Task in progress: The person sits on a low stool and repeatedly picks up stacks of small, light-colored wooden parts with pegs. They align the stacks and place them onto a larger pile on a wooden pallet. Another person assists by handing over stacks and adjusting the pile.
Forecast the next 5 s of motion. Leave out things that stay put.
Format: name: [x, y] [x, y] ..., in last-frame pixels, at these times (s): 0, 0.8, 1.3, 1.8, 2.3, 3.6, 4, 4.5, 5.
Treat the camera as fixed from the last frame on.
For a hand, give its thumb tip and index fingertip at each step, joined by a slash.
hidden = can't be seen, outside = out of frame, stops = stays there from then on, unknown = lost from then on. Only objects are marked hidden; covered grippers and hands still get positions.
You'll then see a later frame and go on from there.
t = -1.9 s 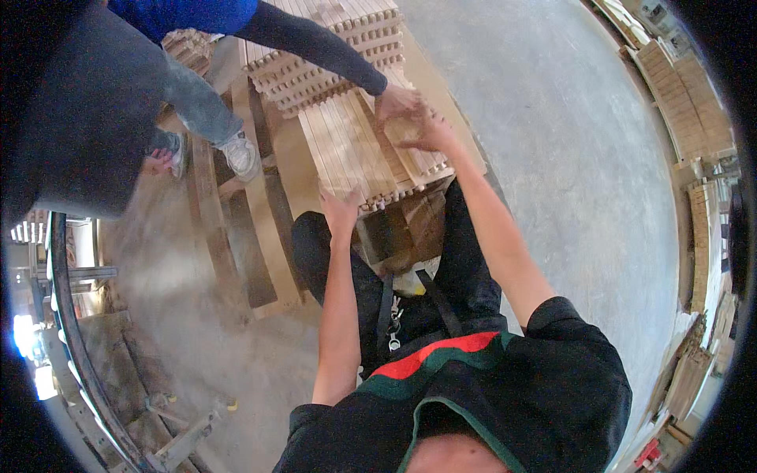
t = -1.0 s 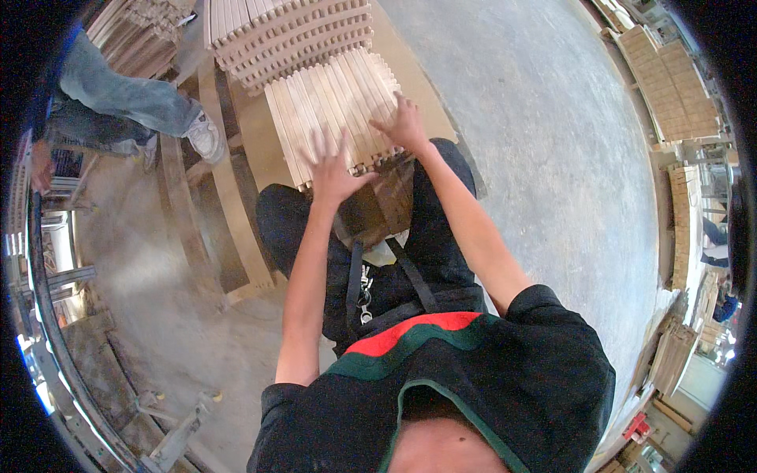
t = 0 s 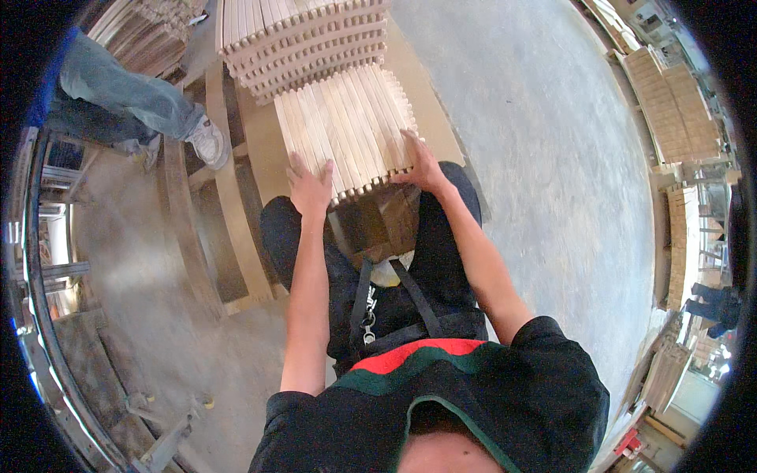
small bundle of pegged wooden slats: hidden hidden [336, 106] [334, 125] [341, 125] [338, 133] stops
single pegged wooden slat: hidden hidden hidden hidden [357, 117] [407, 109] [409, 106] [412, 97] [414, 95]
left hand: [331, 164]/[291, 154] [321, 158]/[285, 153] [319, 167]/[287, 164] [326, 167]/[291, 158] [394, 180]/[384, 148] [313, 168]/[291, 161] [314, 169]/[293, 161] [321, 164]/[291, 152] [325, 164]/[294, 153]
right hand: [393, 179]/[404, 129] [400, 135]/[427, 103] [360, 118]/[378, 75] [365, 173]/[381, 137] [396, 166]/[388, 136] [411, 125]/[423, 118] [414, 125]/[418, 120] [417, 117]/[422, 114] [421, 121]/[427, 117]

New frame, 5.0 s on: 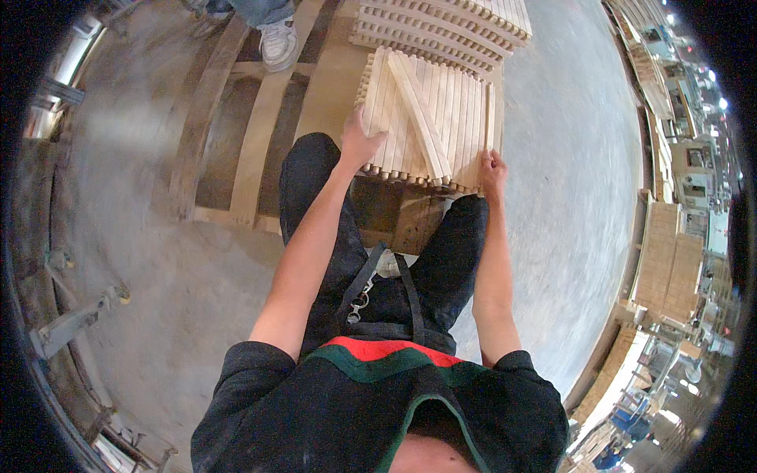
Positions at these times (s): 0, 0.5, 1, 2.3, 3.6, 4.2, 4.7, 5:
small bundle of pegged wooden slats: [420, 116] [424, 118] [426, 152] [435, 169] stops
single pegged wooden slat: [490, 128] [434, 108] hidden hidden hidden hidden hidden hidden
bundle of pegged wooden slats: hidden hidden hidden [430, 87] [436, 130] stops
left hand: [384, 132]/[362, 105] [406, 136]/[401, 112] [393, 145]/[380, 109] [358, 54]/[353, 50] [385, 179]/[405, 137] [384, 171]/[405, 136] [383, 180]/[392, 124] [378, 136]/[350, 95]
right hand: [482, 152]/[486, 151] [446, 136]/[448, 133] [448, 176]/[448, 142] [487, 88]/[500, 85] [448, 190]/[470, 145] [450, 184]/[470, 147] [462, 172]/[494, 145] [503, 162]/[496, 155]

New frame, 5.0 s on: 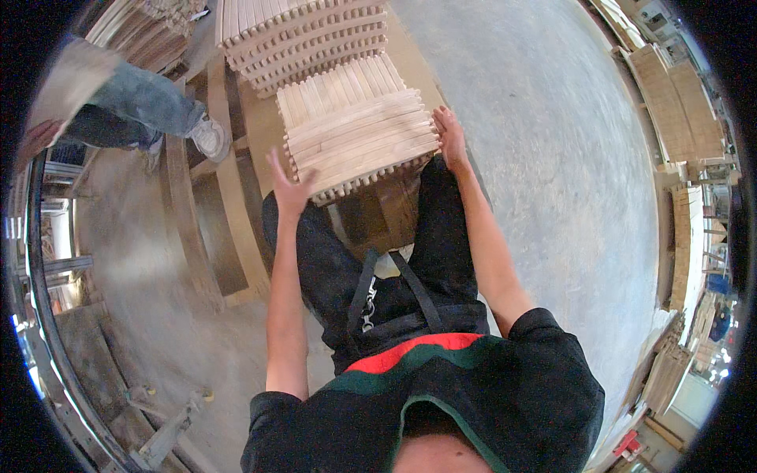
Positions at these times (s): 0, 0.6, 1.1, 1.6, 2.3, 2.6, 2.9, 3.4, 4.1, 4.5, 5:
bundle of pegged wooden slats: hidden [344, 87] [361, 89] [344, 99] [342, 97] [344, 97] [345, 90] stops
left hand: [313, 165]/[274, 147] [269, 145]/[283, 139] [264, 88]/[275, 80] [273, 90]/[279, 89] [284, 100]/[278, 98] [271, 113]/[270, 110] [282, 155]/[297, 151] [286, 149]/[296, 145] [322, 116]/[292, 99] [368, 82]/[342, 66] [363, 156]/[354, 140]
right hand: [444, 110]/[439, 107] [422, 105]/[418, 98] [410, 61]/[417, 55] [387, 71]/[394, 53] [397, 71]/[405, 54] [402, 71]/[410, 59] [445, 106]/[435, 98] [436, 106]/[427, 99] [417, 134]/[425, 116] [422, 171]/[428, 157] [423, 146]/[429, 129]

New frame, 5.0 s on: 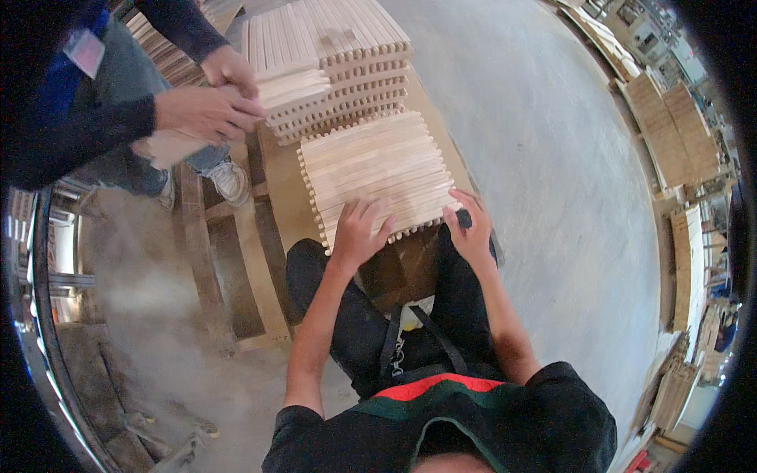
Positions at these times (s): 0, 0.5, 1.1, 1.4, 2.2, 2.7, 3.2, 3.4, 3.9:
bundle of pegged wooden slats: hidden [377, 160] [355, 159] [355, 160] [357, 160] [415, 129] [426, 142] stops
left hand: [392, 217]/[384, 202] [367, 243]/[361, 235] [336, 193]/[298, 166] [338, 195]/[305, 173] [336, 197]/[304, 177] [317, 191]/[302, 178] [326, 197]/[304, 180] [408, 247]/[400, 203] [398, 234]/[395, 204]
right hand: [448, 209]/[454, 193] [426, 190]/[434, 169] [382, 142]/[382, 139] [378, 147]/[380, 142] [366, 131]/[361, 110] [411, 143]/[432, 134] [423, 156]/[447, 154] [427, 157]/[450, 156] [419, 149]/[444, 144]

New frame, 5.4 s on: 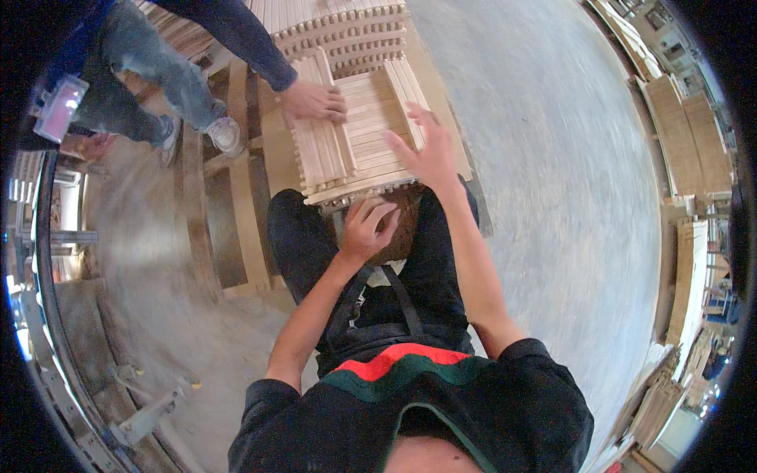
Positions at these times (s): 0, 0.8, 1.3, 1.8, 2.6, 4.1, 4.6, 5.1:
bundle of pegged wooden slats: [319, 128] [362, 124] [385, 121] [388, 111] [377, 123] stops
left hand: [396, 214]/[390, 199] [390, 133]/[343, 118] [418, 190]/[401, 142] [412, 192]/[410, 154] [402, 192]/[401, 161] [285, 155]/[270, 153] [356, 158]/[299, 138] [362, 164]/[320, 145]
right hand: [390, 134]/[410, 106] [415, 121]/[434, 120] [416, 121]/[434, 121] [409, 126]/[426, 124] [406, 128]/[422, 122] [414, 122]/[433, 114] stops

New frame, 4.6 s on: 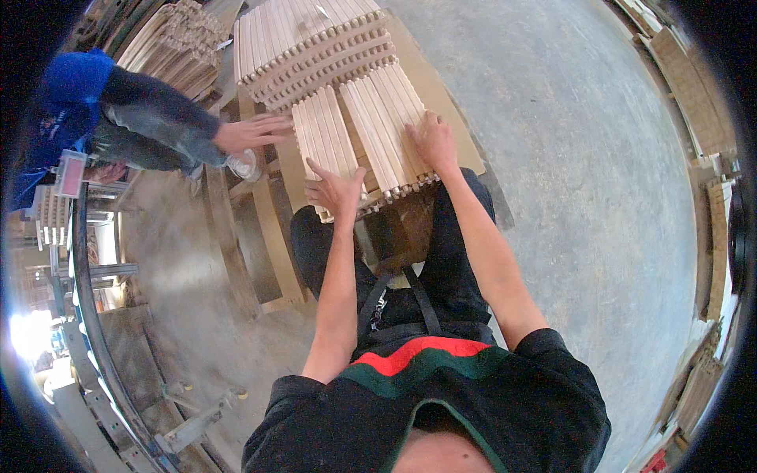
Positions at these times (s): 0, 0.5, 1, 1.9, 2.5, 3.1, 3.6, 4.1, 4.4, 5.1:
small bundle of pegged wooden slats: hidden hidden hidden hidden hidden [343, 112] [341, 114] [378, 131] [380, 134] [380, 137]
single pegged wooden slat: hidden hidden hidden hidden hidden hidden hidden hidden [360, 134] [306, 161]
left hand: [362, 171]/[305, 161] [369, 176]/[327, 164] [346, 226]/[321, 180] [338, 165]/[311, 148] [384, 227]/[366, 202] [359, 171]/[353, 151] [353, 131]/[335, 94] [387, 126]/[354, 118] [367, 123]/[357, 129] [299, 149]/[299, 160]

